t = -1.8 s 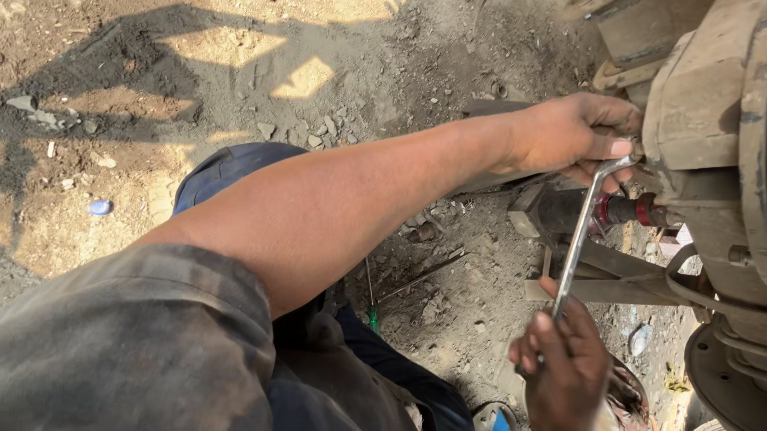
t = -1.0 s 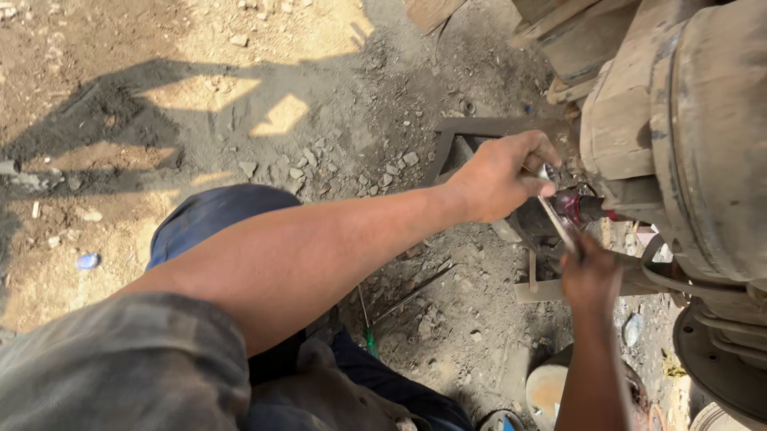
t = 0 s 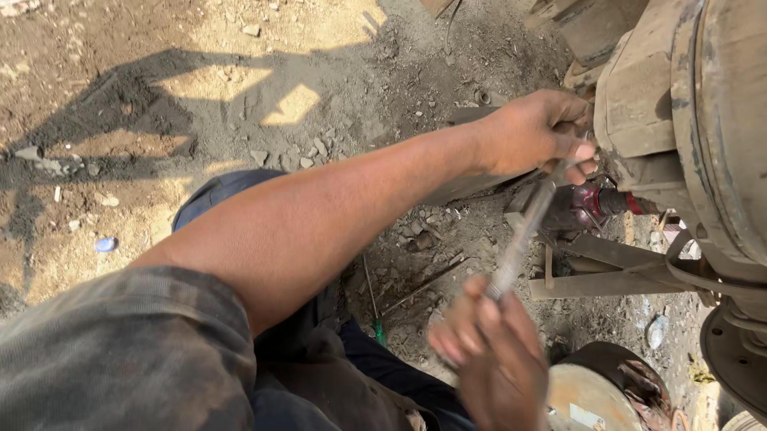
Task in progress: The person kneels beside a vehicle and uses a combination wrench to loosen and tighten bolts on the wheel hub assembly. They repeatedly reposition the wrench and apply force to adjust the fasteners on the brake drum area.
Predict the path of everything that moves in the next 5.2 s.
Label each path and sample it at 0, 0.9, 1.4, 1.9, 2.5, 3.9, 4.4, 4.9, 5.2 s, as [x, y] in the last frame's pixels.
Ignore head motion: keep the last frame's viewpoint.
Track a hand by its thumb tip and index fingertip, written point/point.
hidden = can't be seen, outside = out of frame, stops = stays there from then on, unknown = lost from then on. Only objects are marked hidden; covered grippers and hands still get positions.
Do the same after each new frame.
silver ring wrench: [519, 245] [508, 252] [478, 205] [553, 243] [562, 219] [604, 197] [535, 229] [482, 227] [553, 243]
left hand: [588, 151]/[592, 145] [578, 164]/[582, 166] [587, 142]/[605, 135] [572, 169]/[574, 134] [570, 164]/[556, 160] [589, 174]/[576, 150] [559, 161]/[549, 161] [569, 172]/[570, 176] [573, 186]/[575, 177]
right hand: [503, 303]/[482, 289] [480, 318]/[462, 296] [429, 252]/[416, 233] [525, 321]/[524, 310] [557, 262]/[556, 267] [606, 208]/[634, 196] [527, 271]/[511, 275] [435, 307]/[420, 299] [529, 298]/[524, 304]

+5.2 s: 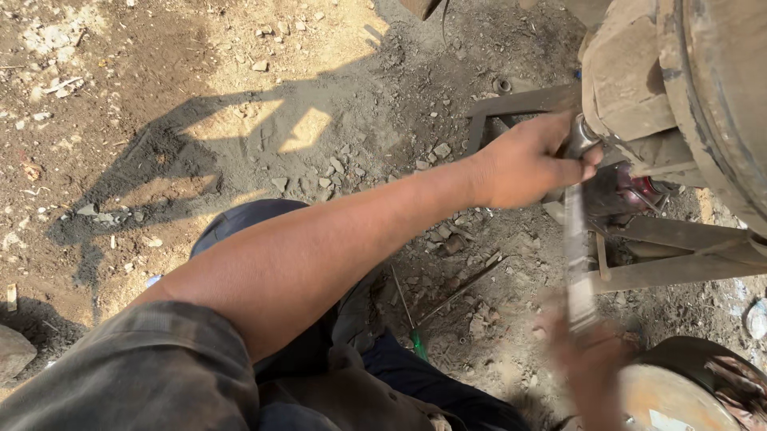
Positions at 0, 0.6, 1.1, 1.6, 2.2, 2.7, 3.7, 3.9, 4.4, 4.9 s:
silver ring wrench: [576, 239] [577, 202] [491, 253] [590, 239] [574, 203] [498, 254] [612, 148] [577, 187] [503, 245] [625, 222]
left hand: [588, 175]/[591, 164] [564, 147]/[553, 151] [577, 161]/[585, 168] [598, 177]/[607, 163] [568, 150]/[549, 152] [585, 162]/[586, 170] [599, 155]/[586, 116] [570, 155]/[546, 145] [586, 163]/[592, 170] [610, 156]/[616, 134]
right hand: [558, 302]/[554, 309] [600, 245]/[587, 250] [439, 352]/[425, 338] [576, 310]/[570, 319] [578, 236]/[580, 240] [433, 350]/[414, 328] [616, 165]/[615, 175] [586, 209]/[580, 210] [451, 324]/[432, 304] [621, 269]/[631, 264]

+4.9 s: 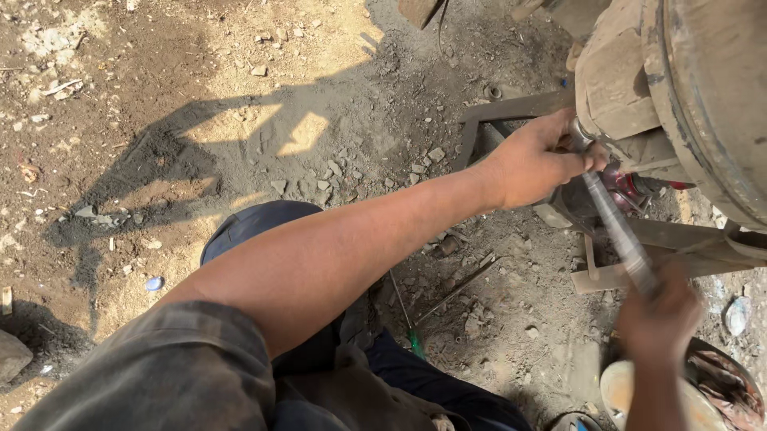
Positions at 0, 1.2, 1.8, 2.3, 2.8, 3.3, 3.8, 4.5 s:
silver ring wrench: [611, 215] [480, 227] [508, 241] [611, 213] [574, 205] [496, 237] [594, 222] [539, 239]
left hand: [596, 154]/[601, 134] [565, 153]/[560, 168] [575, 156]/[573, 166] [586, 161]/[587, 138] [565, 155]/[553, 146] [573, 165]/[568, 172] [586, 165]/[575, 152] [571, 168]/[563, 168]
right hand: [609, 261]/[618, 256] [396, 319]/[369, 305] [455, 322]/[442, 343] [613, 254]/[625, 257] [582, 237]/[579, 247] [442, 321]/[426, 311] [587, 269]/[581, 276] [524, 290]/[512, 305]

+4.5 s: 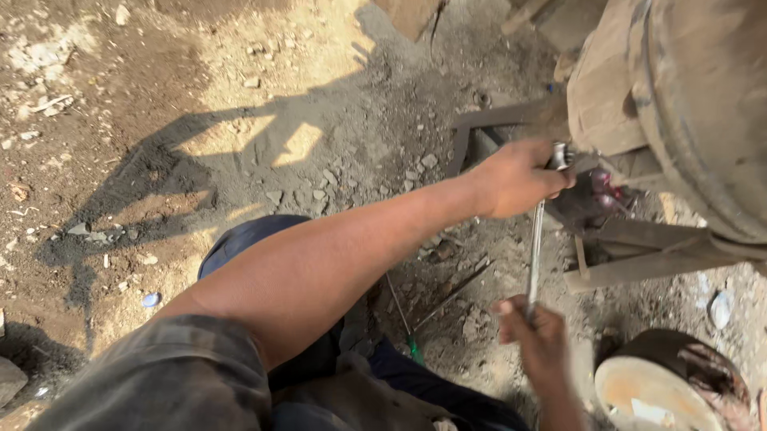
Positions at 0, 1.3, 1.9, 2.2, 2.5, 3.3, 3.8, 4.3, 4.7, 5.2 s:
silver ring wrench: [536, 245] [578, 172] [505, 256] [496, 247] [550, 258] [555, 215] [479, 250] [488, 256] [469, 228] [467, 224]
left hand: [565, 178]/[557, 177] [579, 167]/[567, 150] [563, 173]/[560, 184] [572, 167]/[572, 178] [577, 177]/[577, 177] [562, 168]/[543, 164] [563, 169]/[568, 171] [562, 175]/[560, 169] [561, 160]/[574, 172] [554, 145]/[568, 149]
right hand: [522, 295]/[512, 310] [610, 176]/[622, 164] [462, 339]/[453, 336] [444, 331]/[436, 332] [516, 332]/[510, 309] [551, 252]/[552, 249] [432, 336]/[411, 323] [417, 313]/[389, 315] [401, 289]/[359, 297] [414, 287]/[392, 305]

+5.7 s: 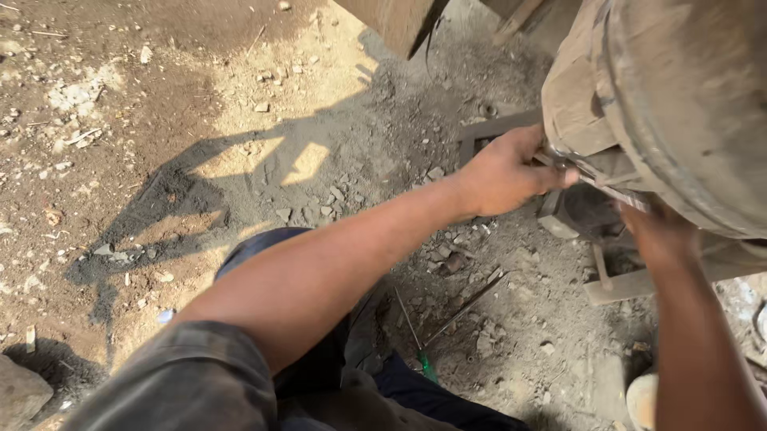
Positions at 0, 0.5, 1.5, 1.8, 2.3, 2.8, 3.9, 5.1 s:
silver ring wrench: [603, 186] [526, 245] [575, 170] [578, 194] [483, 263] [519, 273] [481, 262] [550, 229]
left hand: [568, 180]/[565, 152] [553, 169]/[553, 179] [561, 171]/[552, 141] [543, 180]/[531, 154] [545, 172]/[543, 186] [553, 184]/[560, 180] [544, 173]/[541, 187] [544, 170]/[530, 165]
right hand: [624, 209]/[635, 211] [519, 312]/[515, 325] [629, 189]/[636, 182] [602, 206]/[598, 205] [429, 360]/[412, 356] [483, 357]/[479, 364] [432, 353]/[410, 341] [553, 265]/[550, 265]

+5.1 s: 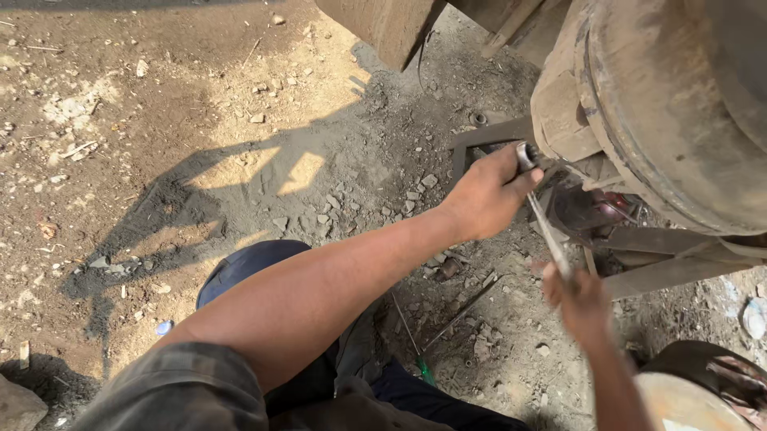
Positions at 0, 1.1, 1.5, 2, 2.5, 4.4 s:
silver ring wrench: [546, 230] [572, 171] [545, 229] [450, 238] [482, 252] [586, 232]
left hand: [539, 173]/[526, 169] [556, 173]/[544, 144] [541, 171]/[529, 164] [540, 183]/[532, 190] [547, 181]/[542, 188] [554, 188]/[548, 176]
right hand: [550, 265]/[547, 265] [614, 183]/[615, 173] [542, 273]/[533, 278] [412, 324]/[385, 298] [455, 336]/[422, 327] [585, 269]/[596, 277]

